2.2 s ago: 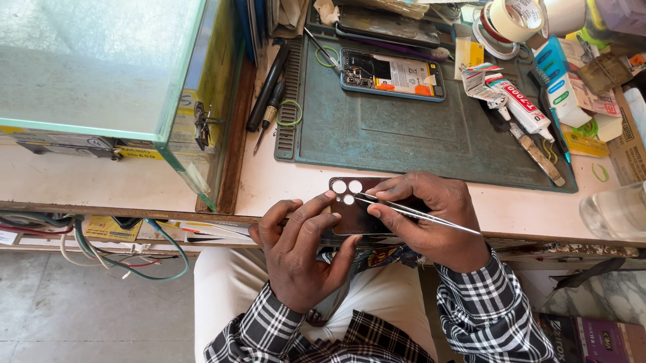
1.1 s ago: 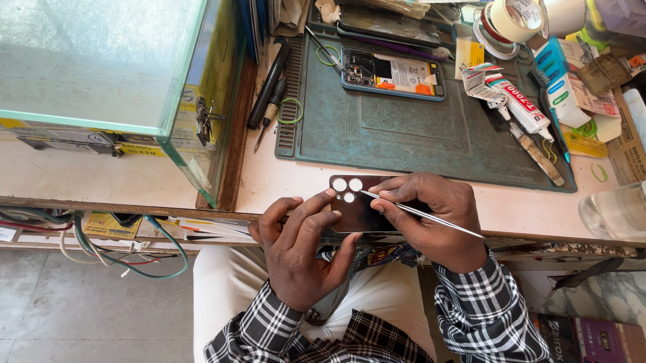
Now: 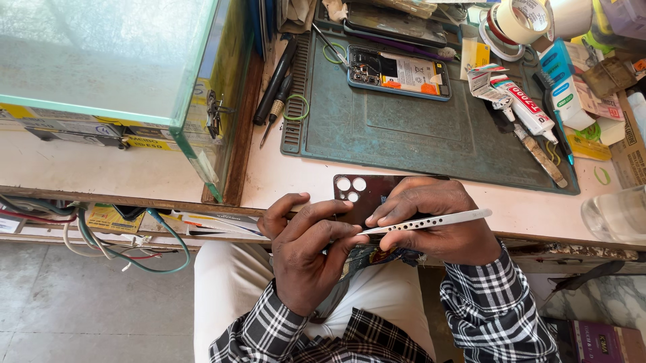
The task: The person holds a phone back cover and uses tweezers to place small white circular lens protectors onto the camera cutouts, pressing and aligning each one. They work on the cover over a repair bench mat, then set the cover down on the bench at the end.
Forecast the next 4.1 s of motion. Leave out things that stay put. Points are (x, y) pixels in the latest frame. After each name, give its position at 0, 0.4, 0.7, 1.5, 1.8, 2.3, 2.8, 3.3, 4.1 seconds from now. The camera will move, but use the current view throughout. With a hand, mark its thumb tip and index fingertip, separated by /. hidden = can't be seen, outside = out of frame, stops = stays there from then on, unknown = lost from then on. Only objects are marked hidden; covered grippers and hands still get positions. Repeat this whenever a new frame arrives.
silver perforated tweezers: (426, 223) (440, 195) (431, 186) (407, 137) (397, 141) (399, 150) stops
left hand: (362, 237)/(351, 231) (352, 232)/(342, 237) (364, 243)/(331, 235) (363, 229)/(349, 210) (359, 227)/(344, 210) (359, 231)/(344, 214) (360, 226)/(343, 209) stops
right hand: (385, 250)/(386, 228) (405, 207)/(405, 198) (394, 196)/(395, 186) (384, 157)/(380, 164) (374, 162)/(371, 167) (375, 167)/(373, 173) stops

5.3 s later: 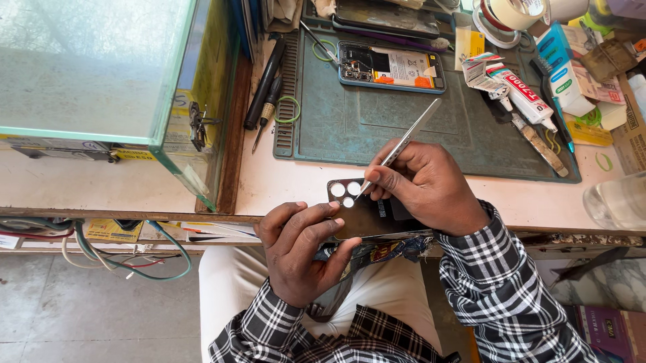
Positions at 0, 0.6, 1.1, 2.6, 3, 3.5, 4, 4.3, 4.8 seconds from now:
dark phone back cover with camera cutouts: (374, 208) (374, 208) (375, 208) (364, 197) stops
silver perforated tweezers: (398, 149) (399, 149) (399, 154) (409, 161) (405, 160) (403, 157) (402, 155) (412, 144) (388, 148)
left hand: (356, 239)/(338, 222) (358, 239)/(338, 222) (362, 237)/(340, 222) (322, 231)/(323, 233) (101, 230)/(126, 226) (134, 168)/(76, 139) (117, 162)/(65, 145) (112, 156)/(61, 141) (111, 151)/(69, 134)
right hand: (370, 173)/(368, 178) (373, 175)/(370, 180) (368, 182)/(369, 179) (379, 186)/(377, 185) (376, 183)/(371, 181) (372, 178)/(368, 177) (371, 178)/(365, 175) (374, 171)/(370, 169) (374, 157)/(369, 151)

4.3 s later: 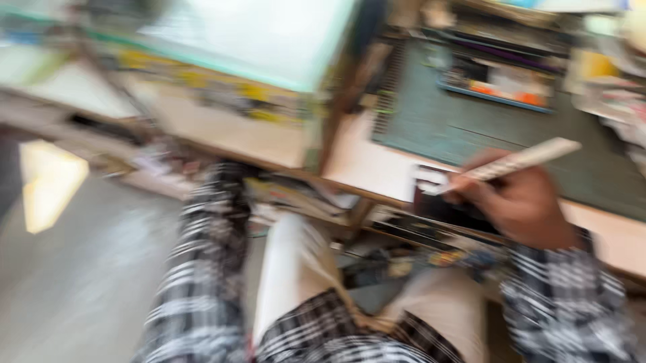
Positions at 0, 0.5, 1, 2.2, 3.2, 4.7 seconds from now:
silver perforated tweezers: (512, 164) (482, 168) (497, 165) (503, 162) (513, 177) (501, 168)
left hand: (242, 127)/(213, 109) (243, 123)/(220, 104) (261, 135)/(245, 116) (257, 168)/(206, 132) (275, 206)/(266, 199) (416, 235)/(401, 208)
right hand: (463, 183)/(459, 181) (465, 173)/(460, 168) (465, 178)/(457, 174) (461, 178)/(458, 174) (467, 184)/(469, 171) (463, 171)/(461, 171)

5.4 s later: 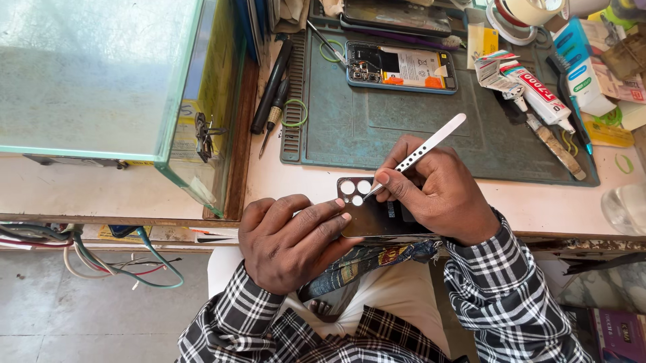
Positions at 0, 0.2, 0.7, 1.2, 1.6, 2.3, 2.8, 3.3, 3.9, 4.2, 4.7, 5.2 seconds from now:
silver perforated tweezers: (414, 156) (414, 158) (412, 156) (413, 157) (411, 160) (412, 161) (422, 157) (414, 165) (414, 165) (412, 168) (412, 173) (418, 160)
left hand: (354, 239)/(343, 216) (354, 239)/(344, 216) (360, 240)/(342, 217) (359, 239)/(342, 218) (359, 238)/(342, 217) (358, 239)/(341, 218) (358, 238)/(341, 217) (358, 238)/(340, 217) (356, 238)/(339, 217) (356, 238)/(339, 219) (354, 239)/(339, 218) (360, 224)/(340, 205)
right hand: (380, 175)/(385, 180) (379, 177)/(385, 182) (379, 176)/(385, 179) (379, 178)/(385, 180) (378, 181)/(385, 185) (380, 181)/(385, 184) (389, 174)/(392, 174) (377, 184)/(385, 186) (378, 185)/(387, 186) (375, 190)/(382, 190) (374, 193)/(378, 192) (382, 177)/(386, 175)

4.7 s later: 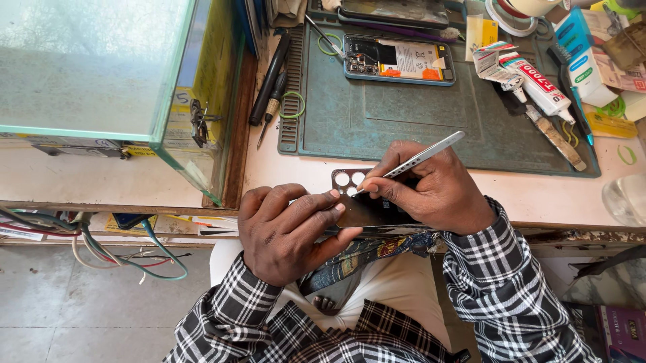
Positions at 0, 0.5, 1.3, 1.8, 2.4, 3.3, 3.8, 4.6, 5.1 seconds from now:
silver perforated tweezers: (410, 164) (416, 152) (411, 150) (408, 150) (406, 162) (394, 240) (408, 225) (407, 225) (414, 216)
left hand: (353, 230)/(338, 209) (358, 215)/(338, 196) (330, 175)/(324, 171) (296, 157)/(289, 157) (350, 245)/(334, 216) (350, 231)/(338, 221) stops
right hand: (373, 184)/(377, 184) (380, 169)/(384, 167) (375, 168)/(381, 168) (375, 167)/(381, 168) (370, 185)/(371, 177) (357, 223)/(369, 215) (366, 205)/(380, 205) (364, 210)/(378, 208) (371, 202)/(383, 200)

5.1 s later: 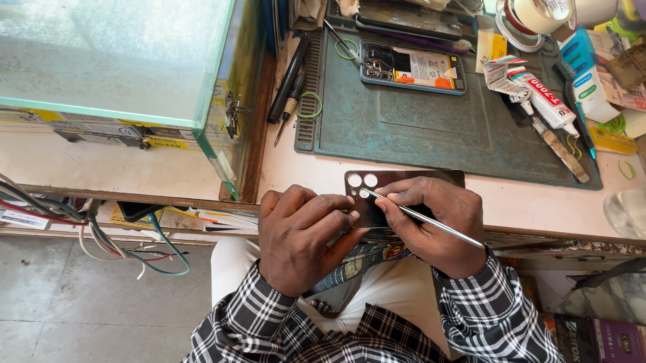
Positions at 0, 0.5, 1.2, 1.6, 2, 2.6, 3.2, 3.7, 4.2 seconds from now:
silver perforated tweezers: (425, 219) (437, 211) (430, 208) (445, 189) (432, 200) (433, 191) (424, 207) (423, 212) (421, 206)
left hand: (363, 232)/(352, 221) (370, 238)/(354, 218) (362, 215)/(352, 213) (364, 248)/(330, 241) (347, 240)/(345, 220) (353, 263)/(321, 251) (346, 235)/(347, 214) (347, 232)/(347, 218) (347, 231)/(345, 219)
right hand: (382, 204)/(395, 203) (395, 203)/(408, 196) (395, 217)/(400, 209) (420, 189)/(421, 188) (398, 205)/(403, 200) (397, 192)/(399, 186) (380, 210)/(384, 201) (381, 215)/(385, 208) (382, 212)/(382, 204)

